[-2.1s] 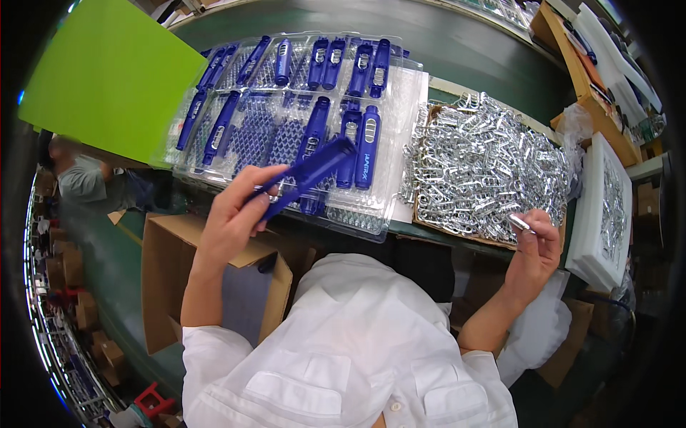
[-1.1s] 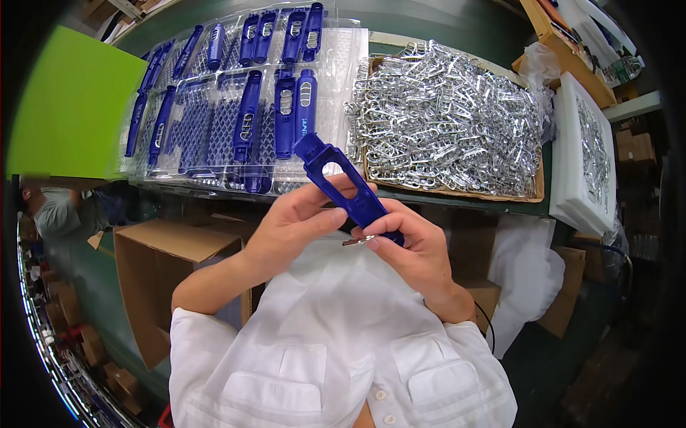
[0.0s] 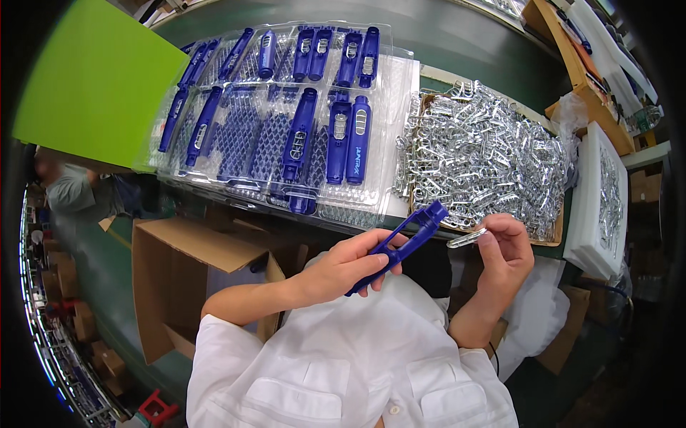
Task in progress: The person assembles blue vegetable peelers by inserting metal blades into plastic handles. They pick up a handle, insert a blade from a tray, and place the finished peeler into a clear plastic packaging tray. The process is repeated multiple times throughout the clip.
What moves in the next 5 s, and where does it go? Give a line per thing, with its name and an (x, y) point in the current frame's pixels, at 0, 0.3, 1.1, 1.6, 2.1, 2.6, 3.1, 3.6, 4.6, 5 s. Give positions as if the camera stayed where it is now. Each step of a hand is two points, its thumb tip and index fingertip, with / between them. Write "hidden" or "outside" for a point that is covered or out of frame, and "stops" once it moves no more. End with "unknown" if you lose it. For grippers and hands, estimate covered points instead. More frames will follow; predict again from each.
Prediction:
blue plastic handle shell: (398, 247) (404, 249) (413, 242) (412, 243) (425, 246) (422, 247) (411, 254) (411, 253) (427, 163) (451, 40)
chrome oval insert: (466, 239) (463, 239) (418, 245) (410, 246) (420, 248) (416, 248) (411, 248) (416, 252) (438, 156) hidden
left hand: (389, 260)/(405, 244) (389, 262)/(402, 255) (393, 264)/(407, 248) (396, 262)/(409, 248) (400, 261)/(411, 248) (407, 252)/(412, 245) (388, 275)/(404, 233) (387, 273)/(396, 232) (407, 193)/(413, 146) (444, 37)/(444, 20)
right hand: (479, 236)/(488, 229) (474, 236)/(485, 230) (436, 238)/(444, 235) (427, 240)/(437, 239) (429, 243)/(443, 218) (424, 240)/(437, 229) (429, 260)/(441, 224) (434, 270)/(446, 216) (464, 259)/(482, 214) (468, 264)/(481, 235)

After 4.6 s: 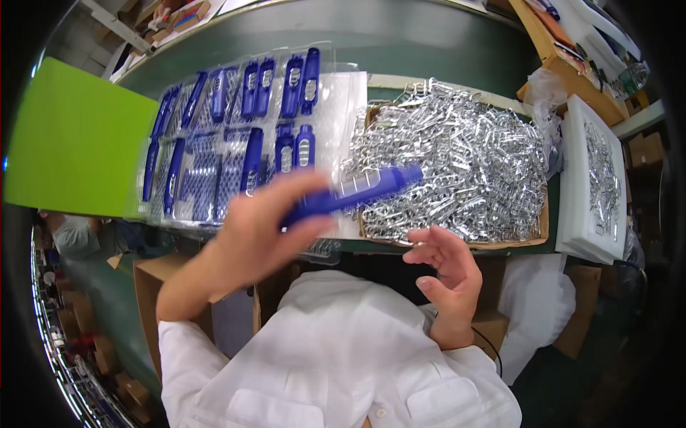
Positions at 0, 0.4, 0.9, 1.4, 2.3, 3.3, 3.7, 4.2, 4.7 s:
blue plastic handle shell: (349, 195) (398, 41) hidden hidden hidden hidden hidden hidden hidden
blue plastic handle shell: (284, 160) (284, 160) (284, 160) (275, 173) (289, 281) (288, 268) (288, 273) (308, 302) (304, 295)
chrome oval insert: (286, 158) (286, 158) (286, 158) (284, 197) (282, 265) (285, 259) (287, 266) (319, 304) hidden
left hand: (333, 227)/(330, 181) (387, 40)/(385, 22) (264, 138)/(258, 134) (272, 160)/(267, 164) (284, 271)/(299, 259) (281, 275)/(290, 251) (278, 279)/(281, 236) (312, 314)/(302, 276) (314, 308)/(296, 273)
right hand: (415, 280)/(430, 231) (430, 281)/(440, 249) (400, 412)/(374, 422) (399, 367)/(382, 350) (337, 311)/(324, 290) (326, 310)/(320, 282) (328, 314)/(324, 290) (319, 318)/(311, 288) (317, 310)/(309, 281)

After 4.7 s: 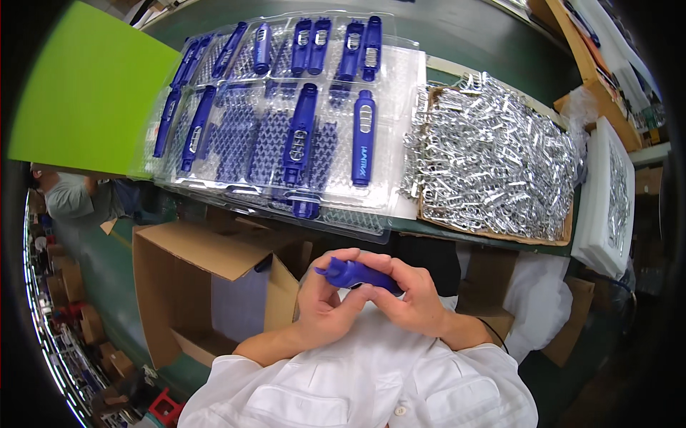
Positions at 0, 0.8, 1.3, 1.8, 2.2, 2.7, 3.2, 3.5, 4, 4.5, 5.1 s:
blue plastic handle shell: (361, 276) (366, 263) (374, 260) (375, 261) (381, 258) (378, 247) (393, 260) (394, 288) (405, 287) (433, 270) (443, 283)
left hand: (366, 291)/(354, 250) (372, 275)/(359, 237) (381, 278)/(361, 224) (381, 278)/(362, 227) (388, 273)/(375, 235) (387, 264)/(371, 228) (389, 260)/(365, 206) (379, 285)/(366, 225) (399, 260)/(395, 206) (438, 253)/(442, 223) (439, 274)/(447, 253)
right hand: (367, 293)/(362, 261) (378, 277)/(370, 252) (386, 278)/(377, 260) (382, 277)/(375, 260) (386, 270)/(382, 257) (385, 260)/(380, 250) (405, 259)/(392, 255) (410, 276)/(387, 283) (546, 253)/(547, 248) (585, 233)/(595, 219) (460, 267)/(456, 230)

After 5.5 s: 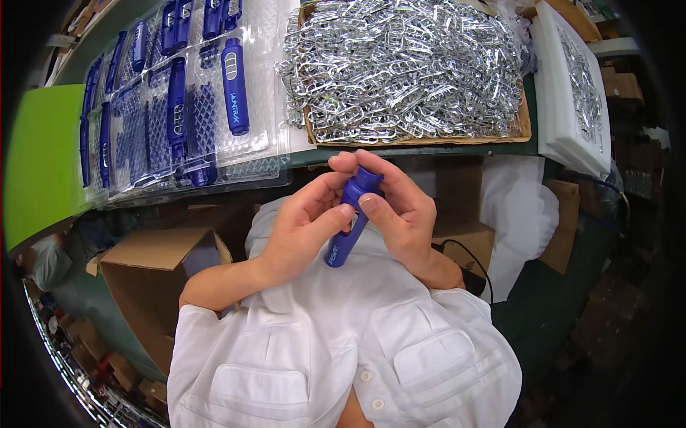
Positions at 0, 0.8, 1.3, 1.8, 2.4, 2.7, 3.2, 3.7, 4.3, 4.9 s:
blue plastic handle shell: (352, 217) (359, 223) (357, 224) (365, 220) (317, 227) (310, 231) (291, 212) (274, 184) (294, 171) (300, 195)
chrome oval insert: (349, 219) hidden hidden hidden (419, 173) hidden hidden hidden hidden hidden
chrome oval insert: hidden hidden hidden hidden hidden hidden hidden (353, 143) (326, 185) (373, 174)
left hand: (348, 209)/(357, 175) (361, 215)/(370, 179) (363, 221)/(373, 183) (360, 232)/(368, 194) (312, 205)/(332, 180) (298, 188)/(339, 200) (263, 183)/(307, 180) (267, 180)/(297, 148) (309, 189)/(297, 136) (271, 185)/(320, 164)
right hand: (364, 198)/(357, 154) (371, 205)/(373, 164) (373, 208)/(375, 165) (403, 208)/(381, 163) (455, 179)/(442, 166) (607, 117)/(617, 115) (372, 69)/(360, 62) (378, 161)/(375, 149) (342, 203)/(344, 191) (387, 169)/(386, 150)

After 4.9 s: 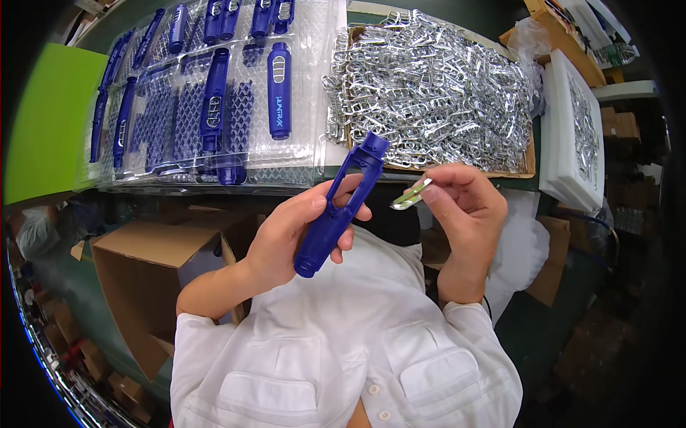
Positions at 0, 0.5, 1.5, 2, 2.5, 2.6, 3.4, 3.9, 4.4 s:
blue plastic handle shell: (341, 207) (351, 207) (363, 202) (372, 212) (367, 204) (363, 201) (359, 214) (357, 209) (372, 196)
chrome oval insert: (412, 195) (374, 197) (359, 205) (371, 213) (366, 214) (365, 214) (355, 217) (361, 204) (369, 203)
left hand: (321, 192)/(359, 180) (330, 215)/(356, 190) (341, 225)/(363, 197) (369, 234)/(372, 208) (358, 217)/(366, 212) (354, 212)/(364, 208) (348, 250)/(336, 200) (346, 249)/(335, 199) (339, 246)/(344, 213)
right hand: (424, 192)/(427, 174) (394, 187)/(401, 176) (380, 192)/(390, 190) (384, 204)/(390, 174) (369, 204)/(375, 186) (364, 199)/(371, 182) (385, 223)/(376, 171) (391, 202)/(381, 162) (398, 199)/(387, 159)

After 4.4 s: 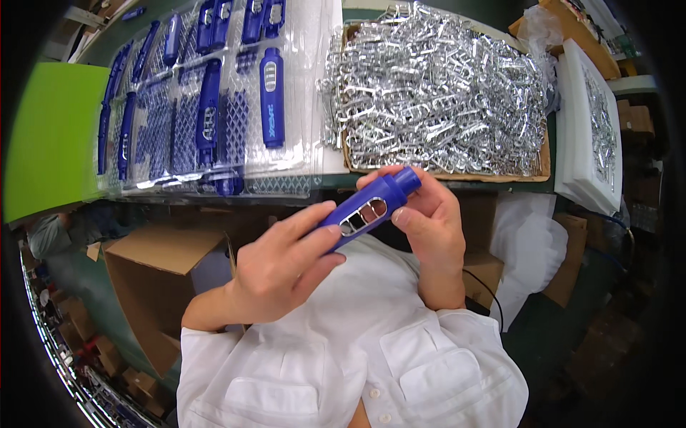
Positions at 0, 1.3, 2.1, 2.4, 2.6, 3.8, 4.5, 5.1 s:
blue plastic handle shell: (360, 212) outside stops
blue plastic handle shell: (272, 97) (272, 97) (325, 183) (369, 237) (366, 232) (395, 212) (369, 190) (353, 204)
chrome oval insert: (270, 76) (270, 76) (336, 168) (377, 232) (371, 231) (400, 220) hidden hidden
left hand: (333, 259)/(334, 228) (272, 37)/(249, 43) (304, 212)/(320, 204) (346, 260)/(364, 245) (343, 253)/(362, 239) (375, 231)/(380, 204) (351, 212)/(345, 177) (330, 199)/(331, 184)
right hand: (394, 212)/(383, 167) (468, 190)/(472, 166) (429, 222)/(433, 160) (401, 228)/(392, 160) (391, 230)/(392, 166) (389, 220)/(414, 175) (379, 211)/(386, 150) (360, 232)/(358, 207)

